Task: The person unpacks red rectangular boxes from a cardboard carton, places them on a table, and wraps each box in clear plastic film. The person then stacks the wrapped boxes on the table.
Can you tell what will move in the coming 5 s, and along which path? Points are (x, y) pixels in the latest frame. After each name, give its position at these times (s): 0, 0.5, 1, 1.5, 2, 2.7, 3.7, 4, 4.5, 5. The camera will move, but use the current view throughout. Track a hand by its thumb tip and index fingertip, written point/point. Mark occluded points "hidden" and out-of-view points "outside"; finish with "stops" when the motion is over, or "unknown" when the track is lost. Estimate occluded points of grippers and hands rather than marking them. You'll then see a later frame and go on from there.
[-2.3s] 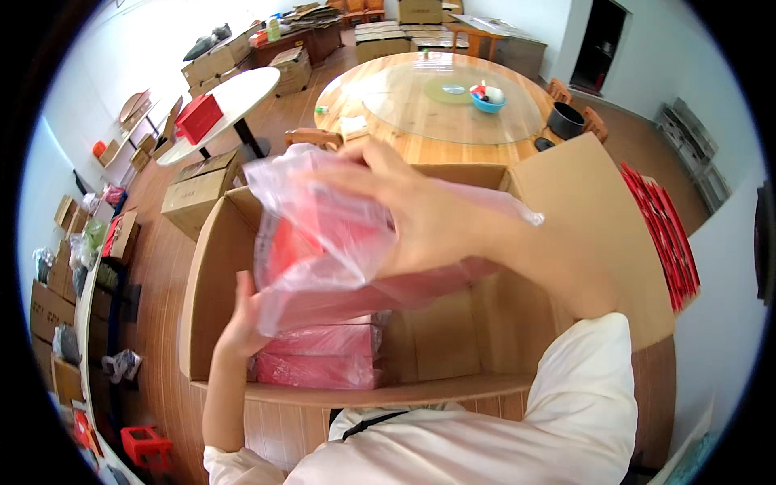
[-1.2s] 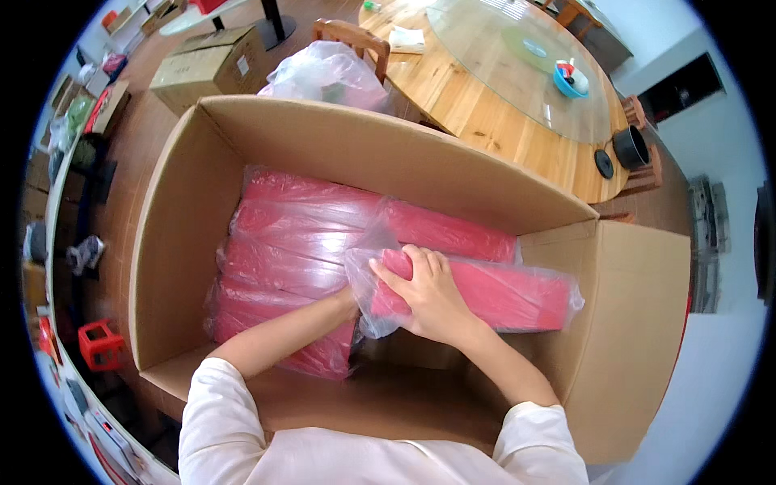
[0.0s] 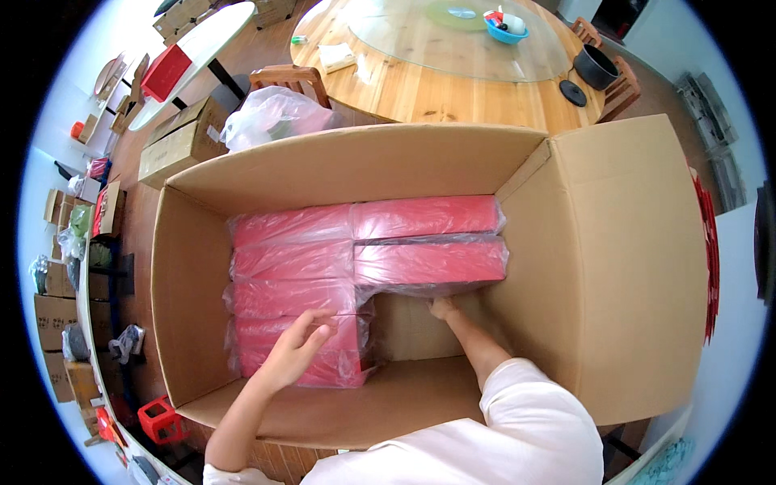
red box in loose plastic bag: (430, 263) (428, 253) (409, 258) stops
red box in loose plastic bag: hidden hidden outside outside outside outside outside outside outside (164, 453)
left hand: (327, 328)/(334, 316) (316, 339)/(314, 322) (250, 456)/(246, 445) outside outside outside outside outside (149, 445)/(149, 426) (118, 382)/(129, 353)
right hand: (423, 301)/(430, 288) (397, 278)/(404, 272) (366, 302)/(373, 291) outside outside outside outside outside unknown

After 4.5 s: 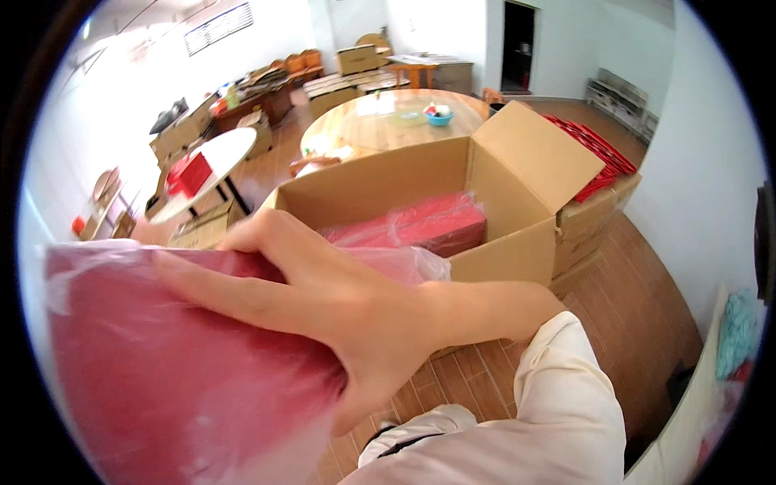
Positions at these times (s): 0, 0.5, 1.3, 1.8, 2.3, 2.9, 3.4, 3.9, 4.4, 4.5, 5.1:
red box in loose plastic bag: (206, 352) (345, 188) (464, 233) (457, 238) (454, 254) (456, 278) (459, 272) (414, 249) hidden hidden hidden
left hand: (197, 403)/(202, 389) (237, 250)/(252, 244) (425, 258)/(432, 269) (430, 247)/(438, 256) (424, 276)/(425, 287) (413, 284)/(397, 280) (369, 239)/(361, 242) (377, 384)/(375, 378) outside outside outside
right hand: (311, 422)/(169, 258) (407, 198)/(372, 120) (460, 238)/(423, 220) (455, 249)/(422, 235) (448, 278)/(430, 264) (447, 312)/(450, 312) (444, 309)/(443, 309) (405, 252)/(408, 249) outside outside unknown

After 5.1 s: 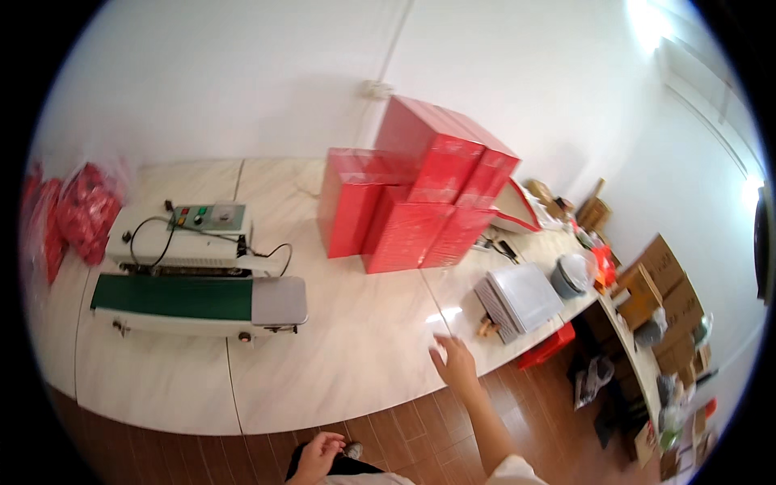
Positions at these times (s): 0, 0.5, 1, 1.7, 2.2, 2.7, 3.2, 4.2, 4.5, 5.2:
red box in tight clear film: (348, 201) (349, 201) (344, 207) (376, 286) (448, 398) (503, 351) (551, 312) (530, 298) (543, 289) (539, 296)
left hand: (335, 443)/(339, 439) (306, 392)/(312, 391) (301, 388)/(309, 391) (330, 367)/(334, 366) (396, 360)/(417, 362) (461, 304)/(465, 306) (530, 273)/(527, 273) (545, 288)/(537, 289) (552, 281)/(532, 280) (546, 289)/(523, 283)
right hand: (433, 349)/(438, 337) (356, 181)/(372, 171) (328, 181)/(350, 163) (395, 288)/(420, 251) (517, 394)/(531, 368) (569, 363)/(588, 337) (593, 331)/(592, 321) (569, 296)/(561, 281) (594, 266)/(580, 255) (586, 267)/(574, 265)

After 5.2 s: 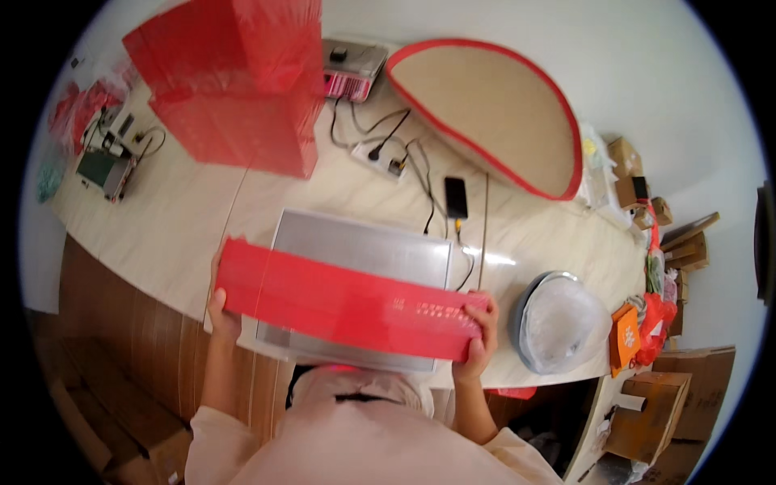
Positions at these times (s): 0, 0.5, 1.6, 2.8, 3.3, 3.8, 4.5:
red box in tight clear film: (352, 303) (436, 310) (307, 269) (248, 240) (345, 243) (363, 250) (338, 248)
left hand: (217, 289)/(228, 249) (312, 302)/(323, 253) (184, 262)/(201, 224) (165, 262)/(177, 260) (213, 232)/(219, 180) (234, 238)/(247, 173) (210, 229)/(229, 193)
right hand: (479, 342)/(468, 309) (578, 343)/(557, 325) (433, 318)/(430, 284) (338, 304)/(356, 255) (400, 324)/(401, 292) (407, 327)/(418, 286) (457, 287)/(435, 256)

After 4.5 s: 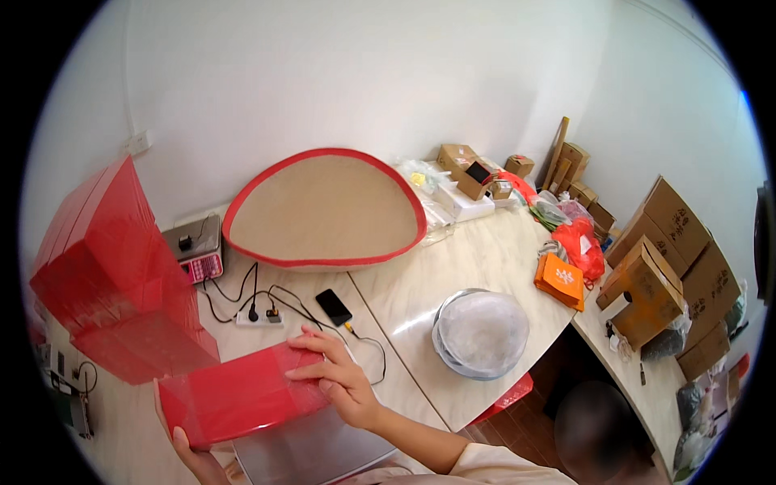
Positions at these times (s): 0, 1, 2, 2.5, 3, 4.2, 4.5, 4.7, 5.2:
red box in tight clear film: (249, 400) (253, 401) (260, 394) (223, 417) (280, 409) (324, 406) (277, 426) (240, 445) (286, 417)
left hand: (172, 425)/(170, 397) (181, 425)/(165, 376) (245, 456)/(239, 438) (226, 467)/(219, 457) (198, 444)/(184, 421) (240, 449)/(221, 412) (188, 467)/(181, 437) (155, 474)/(160, 456) (186, 451)/(190, 430)
right hand: (326, 383)/(298, 373) (330, 382)/(302, 371) (289, 409)/(245, 370) (235, 466)/(167, 401) (390, 406)/(372, 334) (455, 351)/(440, 319) (364, 397)/(361, 359) (313, 429)/(303, 390) (379, 396)/(363, 367)

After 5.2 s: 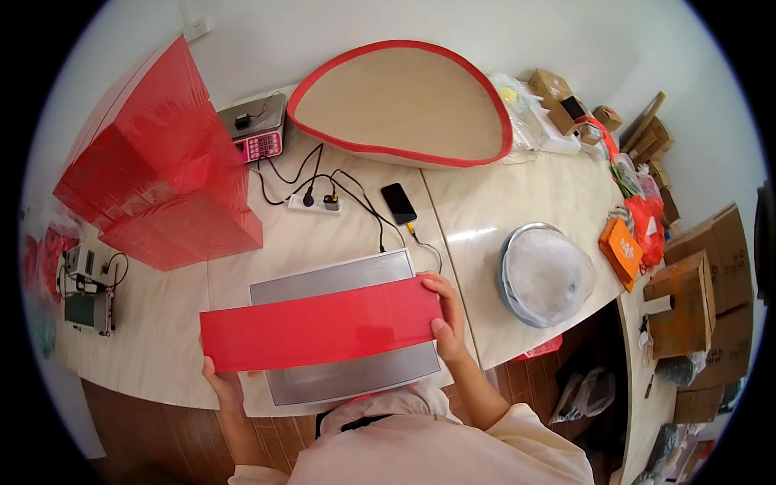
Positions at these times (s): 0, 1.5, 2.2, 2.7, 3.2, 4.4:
red box in tight clear film: (321, 326) (271, 302) (343, 291) (322, 304) (329, 303) (329, 291)
left hand: (202, 356)/(211, 329) (164, 339)/(167, 301) (219, 350)/(205, 277) (212, 350)/(207, 267) (209, 351)/(205, 268) (208, 355)/(208, 291)
right hand: (436, 322)/(424, 282) (382, 347)/(387, 275) (402, 340)/(404, 322) (445, 311)/(451, 227) (446, 313)/(447, 230) (398, 325)/(391, 304)

